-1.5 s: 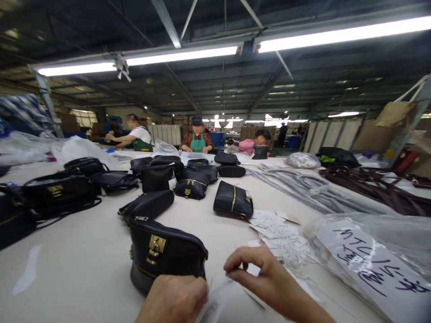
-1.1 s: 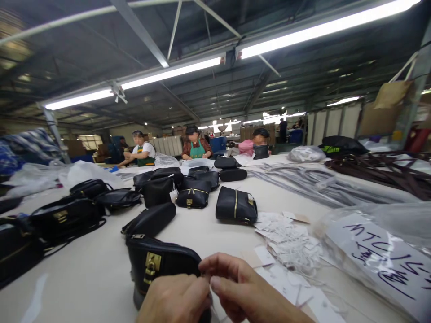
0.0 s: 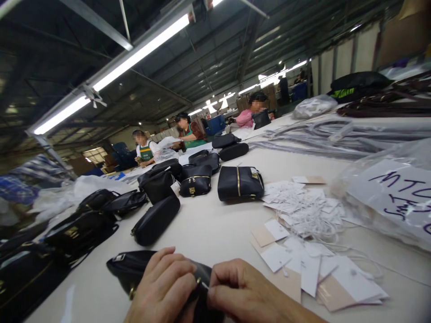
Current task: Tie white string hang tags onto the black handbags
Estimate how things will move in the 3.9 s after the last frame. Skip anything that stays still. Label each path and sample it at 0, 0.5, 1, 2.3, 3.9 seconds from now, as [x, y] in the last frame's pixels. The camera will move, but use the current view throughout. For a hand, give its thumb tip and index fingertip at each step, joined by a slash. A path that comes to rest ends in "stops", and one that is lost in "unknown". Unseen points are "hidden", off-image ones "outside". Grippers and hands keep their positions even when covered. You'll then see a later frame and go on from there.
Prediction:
left hand: [187, 285]/[198, 289] [188, 285]/[200, 295] [187, 288]/[199, 296] [189, 282]/[205, 300] [184, 294]/[195, 299]
right hand: [214, 305]/[216, 311] [216, 309]/[215, 313] [217, 308]/[213, 313] [199, 299]/[199, 273] [184, 268]/[192, 278]

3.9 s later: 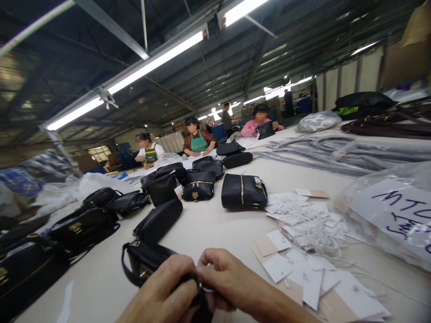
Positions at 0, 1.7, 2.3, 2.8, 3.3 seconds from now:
black handbag with gold lock: [162, 276] [147, 272] stops
white string hang tag: hidden [239, 256] [237, 268] stops
left hand: [191, 293]/[201, 299] [204, 250]/[209, 259] [207, 253]/[210, 266] [207, 251]/[208, 268] [208, 248]/[208, 266]

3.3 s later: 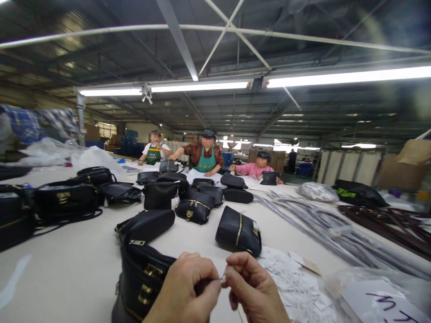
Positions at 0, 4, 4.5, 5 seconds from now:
black handbag with gold lock: [150, 283] [267, 199] stops
black handbag with gold lock: [238, 232] [238, 233] [217, 220] [180, 270]
right hand: [225, 270]/[227, 266] [244, 220]/[249, 226] [231, 207]/[231, 209] [182, 235]/[172, 224]

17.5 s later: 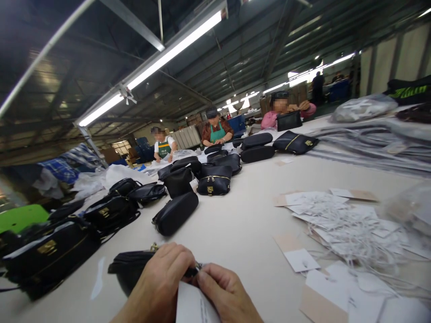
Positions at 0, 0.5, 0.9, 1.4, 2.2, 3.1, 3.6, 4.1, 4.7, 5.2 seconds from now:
black handbag with gold lock: [145, 276] [145, 276] [143, 278] [143, 279] [143, 282] [141, 283] [140, 284] [144, 283] stops
white string hang tag: [194, 305] [195, 310] [198, 315] [214, 320] outside [214, 318] [211, 319] [228, 292] [254, 257] [234, 242]
right hand: [196, 270]/[195, 292] [191, 270]/[188, 299] [196, 277]/[202, 289] [195, 278]/[206, 281] [192, 275]/[201, 284] [189, 285]/[197, 277] [182, 276]/[192, 282] [205, 236]/[212, 243] [229, 229]/[228, 235] [223, 240]/[220, 242]

